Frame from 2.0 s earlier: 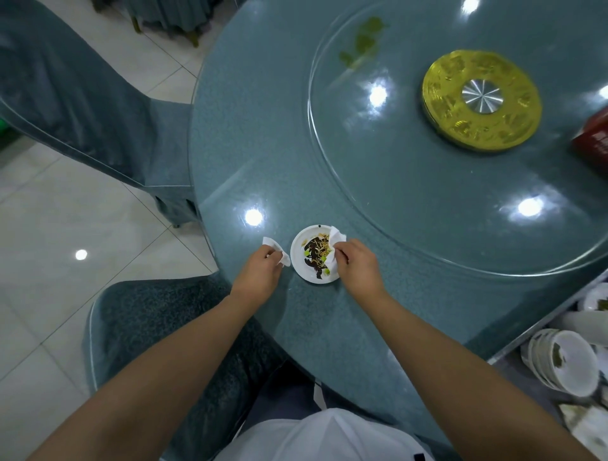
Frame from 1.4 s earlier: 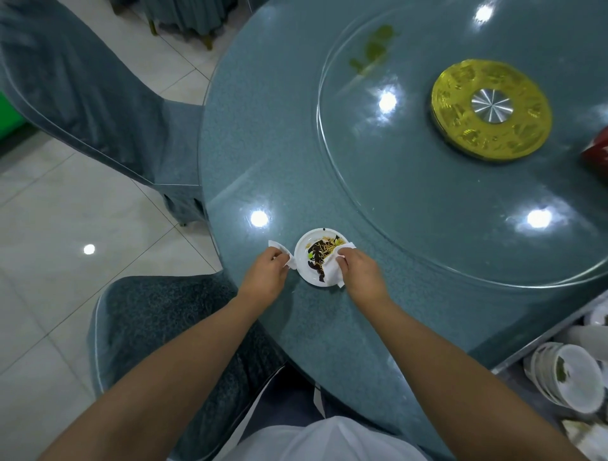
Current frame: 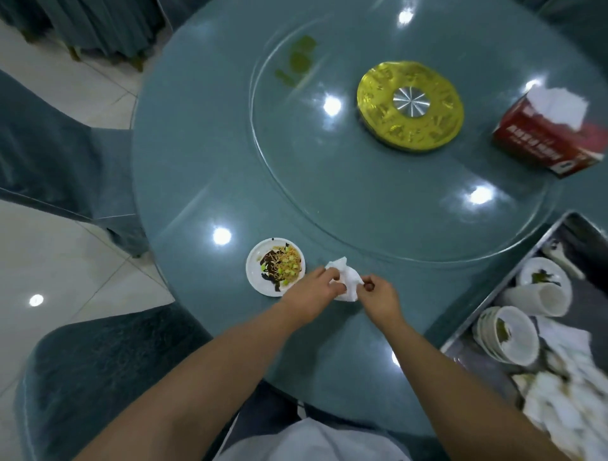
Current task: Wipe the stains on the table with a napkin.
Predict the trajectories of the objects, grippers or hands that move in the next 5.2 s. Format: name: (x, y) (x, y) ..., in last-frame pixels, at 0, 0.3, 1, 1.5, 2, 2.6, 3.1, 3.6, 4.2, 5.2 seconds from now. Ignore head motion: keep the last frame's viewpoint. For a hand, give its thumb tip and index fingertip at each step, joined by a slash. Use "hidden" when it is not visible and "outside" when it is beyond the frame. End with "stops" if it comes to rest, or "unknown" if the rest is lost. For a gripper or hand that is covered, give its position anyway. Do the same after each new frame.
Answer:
white paper napkin: (348, 279) (357, 283) (353, 277) (355, 285) (339, 263) (344, 264) (344, 267) (329, 248) (317, 237) (292, 223)
left hand: (323, 296)/(340, 285) (338, 313)/(358, 291) (236, 258)/(238, 243) (237, 264)/(234, 250) stops
right hand: (362, 290)/(356, 287) (376, 296)/(375, 284) (343, 285)/(333, 267) (349, 316)/(349, 293) (342, 278)/(334, 265) (340, 284)/(334, 268) (338, 274)/(349, 273) (326, 255)/(324, 251) (318, 253)/(318, 231) (303, 241)/(290, 215)

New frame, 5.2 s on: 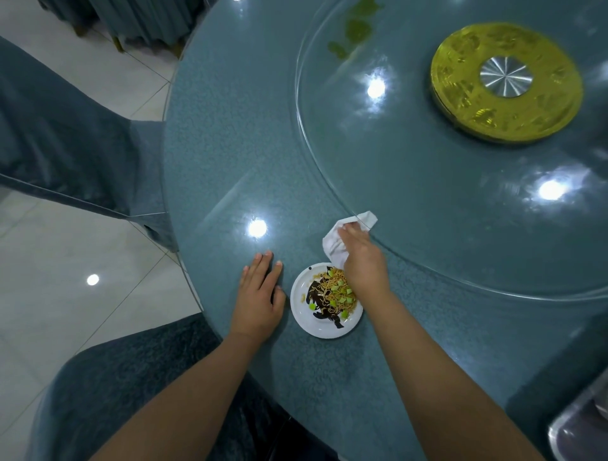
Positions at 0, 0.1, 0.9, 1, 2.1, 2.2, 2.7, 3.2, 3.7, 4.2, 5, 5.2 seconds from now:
small white plate of food scraps: (326, 300) (326, 300) (326, 300) (325, 310) (299, 312) (314, 312) (454, 323) outside outside outside outside outside
white paper napkin: (344, 236) (330, 242) (352, 265) (365, 282) (336, 277) (337, 285) (505, 313) outside outside outside outside outside
left hand: (277, 286)/(277, 264) (275, 286)/(278, 264) (280, 302)/(282, 312) (286, 309)/(286, 317) (264, 314)/(262, 313) (277, 312)/(277, 311) (409, 321)/(411, 314) outside outside outside outside outside
right hand: (357, 258)/(342, 225) (346, 259)/(328, 231) (369, 256)/(358, 245) (382, 272)/(373, 259) (347, 273)/(338, 261) (351, 287)/(336, 278) (520, 325)/(493, 304) outside outside outside outside outside

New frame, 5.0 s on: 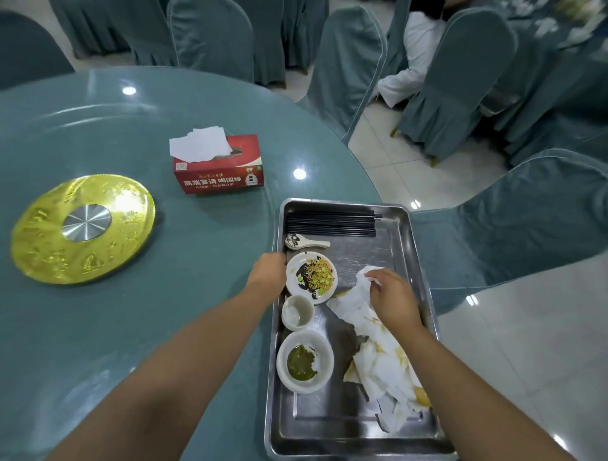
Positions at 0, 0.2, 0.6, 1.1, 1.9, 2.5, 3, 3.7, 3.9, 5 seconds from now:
white paper napkin: (368, 280) (352, 270) (237, 303) (103, 379) (119, 402) (146, 272) (145, 279) (239, 246) (289, 251) (156, 309)
glass turntable with gold hub: (86, 223) (86, 223) (86, 223) (86, 223) (86, 223) (86, 223) (86, 223) (86, 223) (86, 223) (62, 233)
left hand: (273, 268)/(280, 273) (246, 280)/(254, 285) (133, 354)/(155, 328) (14, 428)/(35, 400) outside/(49, 414) (76, 413)/(49, 382) (82, 409)/(54, 381) (84, 409)/(57, 382) (98, 403)/(69, 380) (121, 421)/(124, 402)
right hand: (377, 284)/(367, 276) (362, 272)/(351, 262) (244, 298)/(234, 291) (109, 377)/(118, 373) (111, 402)/(122, 389) (151, 267)/(151, 265) (158, 291)/(151, 277) (251, 245)/(253, 246) (301, 249)/(310, 262) (169, 300)/(163, 294)

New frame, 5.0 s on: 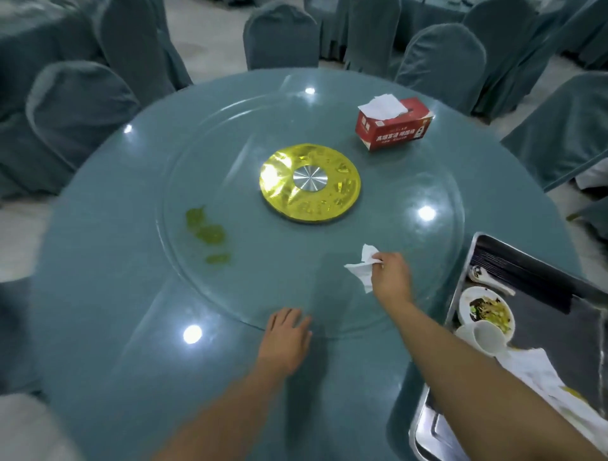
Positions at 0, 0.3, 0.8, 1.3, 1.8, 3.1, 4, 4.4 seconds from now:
white paper napkin: (365, 267) (329, 270) (359, 268) (349, 280) (338, 270) (353, 292) (318, 290) (342, 265)
left hand: (309, 335)/(310, 323) (230, 340)/(230, 332) (211, 306)/(209, 299) (216, 296)/(210, 281) (225, 312)/(227, 301) (259, 307)/(235, 277) (256, 306)/(234, 277) (254, 306)/(232, 277)
right hand: (382, 265)/(374, 258) (319, 291)/(315, 280) (356, 290)/(357, 282) (339, 290)/(344, 290) (337, 289)/(334, 289) (360, 302)/(355, 294) (319, 295)/(319, 299) (348, 267)/(348, 268)

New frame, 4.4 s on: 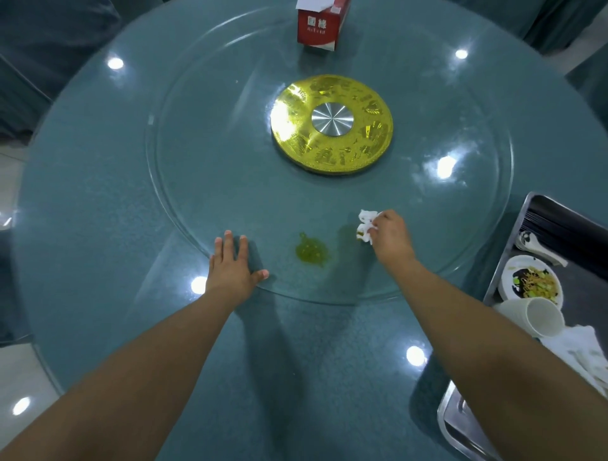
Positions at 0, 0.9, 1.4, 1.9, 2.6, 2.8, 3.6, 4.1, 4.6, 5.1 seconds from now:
white paper napkin: (368, 225) (324, 244) (309, 244) (308, 233) (330, 248) (294, 240) (307, 228) (336, 256) (352, 269) (491, 278)
left hand: (265, 269)/(240, 235) (274, 271)/(247, 239) (276, 272)/(249, 240) (274, 272)/(249, 240) (268, 269)/(243, 236) (265, 269)/(241, 235) (261, 267)/(238, 233) (266, 269)/(241, 235) (273, 271)/(245, 238) (316, 289)/(286, 258)
right hand: (375, 229)/(375, 229) (325, 253)/(324, 252) (319, 249)/(311, 247) (318, 236)/(311, 237) (338, 251)/(333, 245) (304, 248)/(297, 238) (315, 236)/(306, 226) (341, 268)/(337, 262) (358, 273)/(352, 268) (504, 282)/(496, 273)

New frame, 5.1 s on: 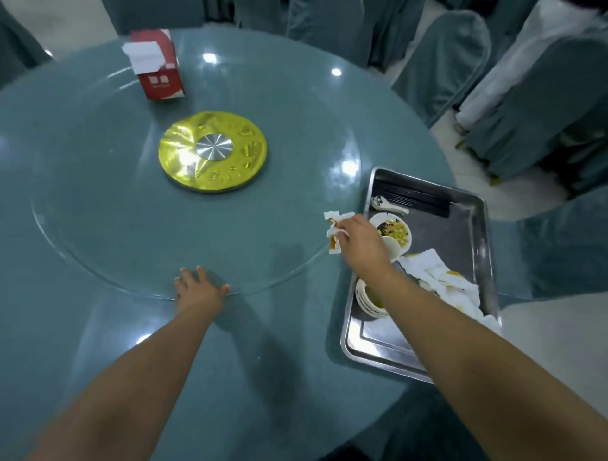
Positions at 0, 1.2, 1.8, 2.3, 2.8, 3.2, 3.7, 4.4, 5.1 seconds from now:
glass turntable with gold hub: (214, 147) (215, 147) (201, 146) (199, 145) (192, 143) (192, 143) (207, 145) (225, 151) (225, 151)
left hand: (228, 284)/(196, 267) (236, 284)/(225, 270) (154, 284)/(143, 273) (150, 266)/(125, 249) (159, 269)/(132, 252) (155, 268)/(129, 251) (180, 264)/(184, 255) (330, 258)/(327, 256) (371, 313)/(370, 306)
right hand: (341, 229)/(339, 226) (381, 251)/(374, 252) (238, 251)/(241, 258) (183, 230)/(189, 237) (169, 220)/(174, 222) (184, 223)/(186, 226) (282, 201)/(285, 206) (435, 219)/(424, 222) (491, 297)/(507, 316)

